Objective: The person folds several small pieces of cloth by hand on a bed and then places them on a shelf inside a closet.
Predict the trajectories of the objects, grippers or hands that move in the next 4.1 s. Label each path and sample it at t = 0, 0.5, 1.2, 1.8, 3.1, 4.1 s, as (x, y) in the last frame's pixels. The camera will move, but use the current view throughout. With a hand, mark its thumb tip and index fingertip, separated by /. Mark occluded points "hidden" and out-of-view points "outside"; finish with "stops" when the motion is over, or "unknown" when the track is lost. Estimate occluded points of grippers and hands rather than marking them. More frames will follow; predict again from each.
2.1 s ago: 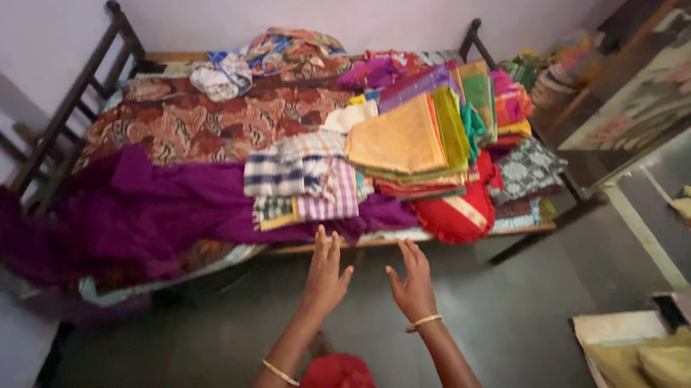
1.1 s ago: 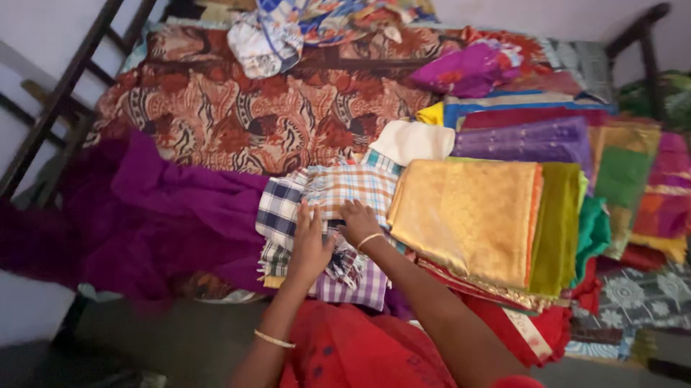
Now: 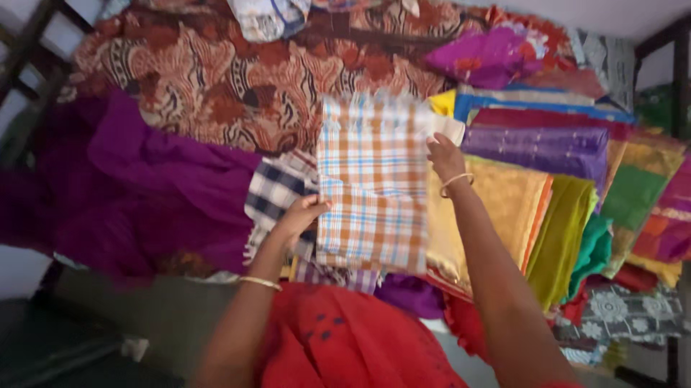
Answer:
orange, blue and white plaid cloth: (373, 185) (367, 200) (371, 197) (366, 198) (364, 235) (385, 197)
left hand: (330, 204)/(334, 203) (337, 224)/(338, 220) (287, 232)/(290, 226) (330, 223)/(344, 222) (387, 169)/(386, 168) (346, 164)/(353, 163)
right hand: (431, 137)/(430, 136) (342, 254)/(338, 237) (454, 237)/(447, 231) (436, 246)/(430, 230) (377, 187)/(369, 159) (347, 219)/(367, 177)

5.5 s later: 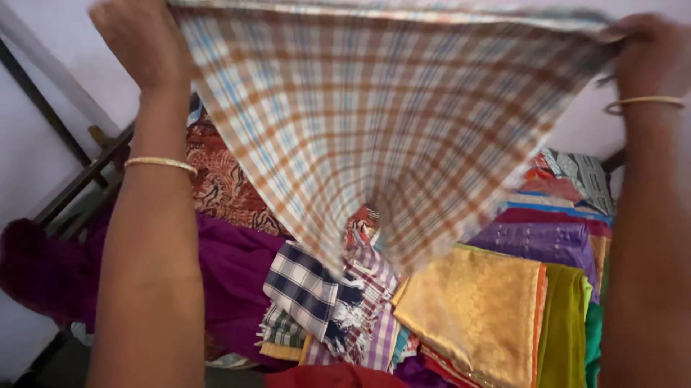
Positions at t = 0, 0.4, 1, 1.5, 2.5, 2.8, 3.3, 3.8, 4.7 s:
orange, blue and white plaid cloth: (383, 124) (369, 179) (364, 234) (318, 240) (310, 220) (328, 160) (345, 304) (360, 280) (346, 298)
left hand: (149, 10)/(157, 9) (198, 184)/(199, 182) (246, 303)/(247, 298) (270, 294)/(267, 285) (265, 245)/(267, 236) (245, 138)/(255, 123) (251, 380)/(261, 376) (309, 256)/(296, 238) (264, 334)/(271, 333)
right hand: (626, 42)/(616, 37) (608, 231)/(593, 216) (492, 308)/(481, 302) (311, 269)/(299, 262) (392, 267)/(399, 252) (449, 152)/(440, 140) outside/(429, 386) (433, 270)/(425, 273) (444, 362)/(440, 367)

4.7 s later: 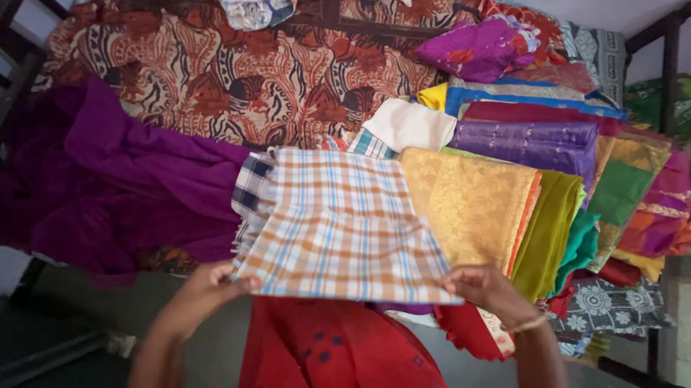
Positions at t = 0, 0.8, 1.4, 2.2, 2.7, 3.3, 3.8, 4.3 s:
orange, blue and white plaid cloth: (343, 228) (343, 185) (338, 191) (317, 184) (295, 196) outside outside outside
left hand: (256, 275)/(264, 271) (321, 229)/(306, 196) (345, 249)/(346, 218) (316, 224)/(310, 214) (275, 215)/(272, 198) outside outside outside
right hand: (447, 284)/(443, 287) (403, 210)/(394, 214) (399, 208)/(393, 210) (344, 202)/(353, 195) (281, 257)/(272, 234) outside outside outside

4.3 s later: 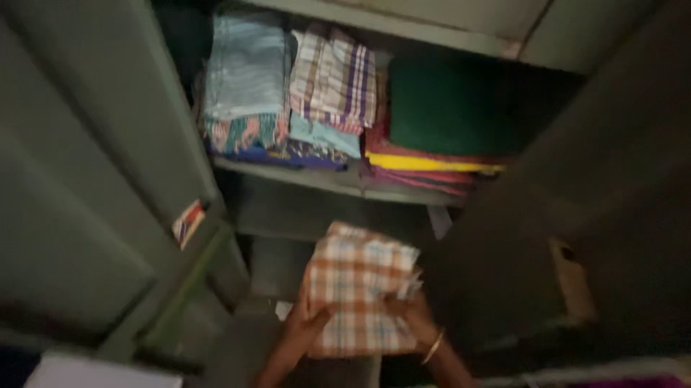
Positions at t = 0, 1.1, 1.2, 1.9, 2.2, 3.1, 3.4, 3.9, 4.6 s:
left hand: (332, 300)/(307, 275) outside outside outside outside outside outside outside outside
right hand: (384, 294)/(381, 282) outside outside outside outside outside outside outside outside

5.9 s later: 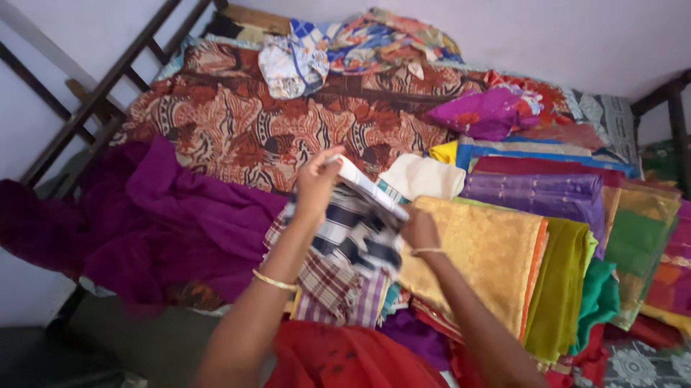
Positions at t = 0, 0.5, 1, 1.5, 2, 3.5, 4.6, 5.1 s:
navy and white checked cloth: (354, 221) (379, 180) (358, 254) (372, 248) (353, 250) (346, 212) (349, 210) (359, 213)
left hand: (344, 162)/(348, 149) (313, 162)/(319, 151) (334, 202)/(328, 186) (322, 265)/(317, 244) (298, 265)/(297, 263) (367, 259)/(379, 243) (390, 205)/(391, 174) (407, 199)/(403, 192)
right hand: (394, 215)/(396, 198) (428, 212)/(420, 194) (409, 208)/(414, 190) (333, 249)/(337, 219) (369, 193)/(369, 194) (426, 216)/(428, 208) (418, 200)/(414, 184) (440, 198)/(436, 193)

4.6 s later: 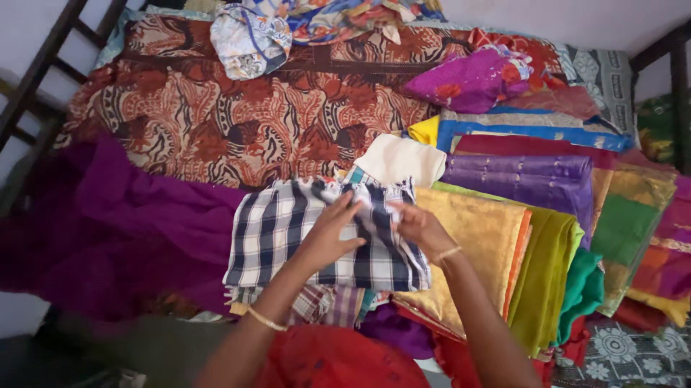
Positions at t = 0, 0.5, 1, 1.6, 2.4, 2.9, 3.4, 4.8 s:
navy and white checked cloth: (324, 235) (330, 249) (381, 216) (386, 196) (344, 228) (362, 229) (409, 82) (368, 294)
left hand: (363, 241)/(362, 206) (379, 239)/(374, 229) (259, 210)/(258, 202) (204, 180)/(208, 183) (333, 244)/(341, 236) (299, 207)/(325, 194) (289, 26)/(286, 7) (303, 346)/(308, 343)
right hand: (395, 226)/(391, 207) (417, 230)/(412, 224) (561, 150)/(556, 138) (599, 132)/(588, 146) (346, 260)/(351, 255) (373, 255)/(370, 249) outside (457, 373)/(452, 368)

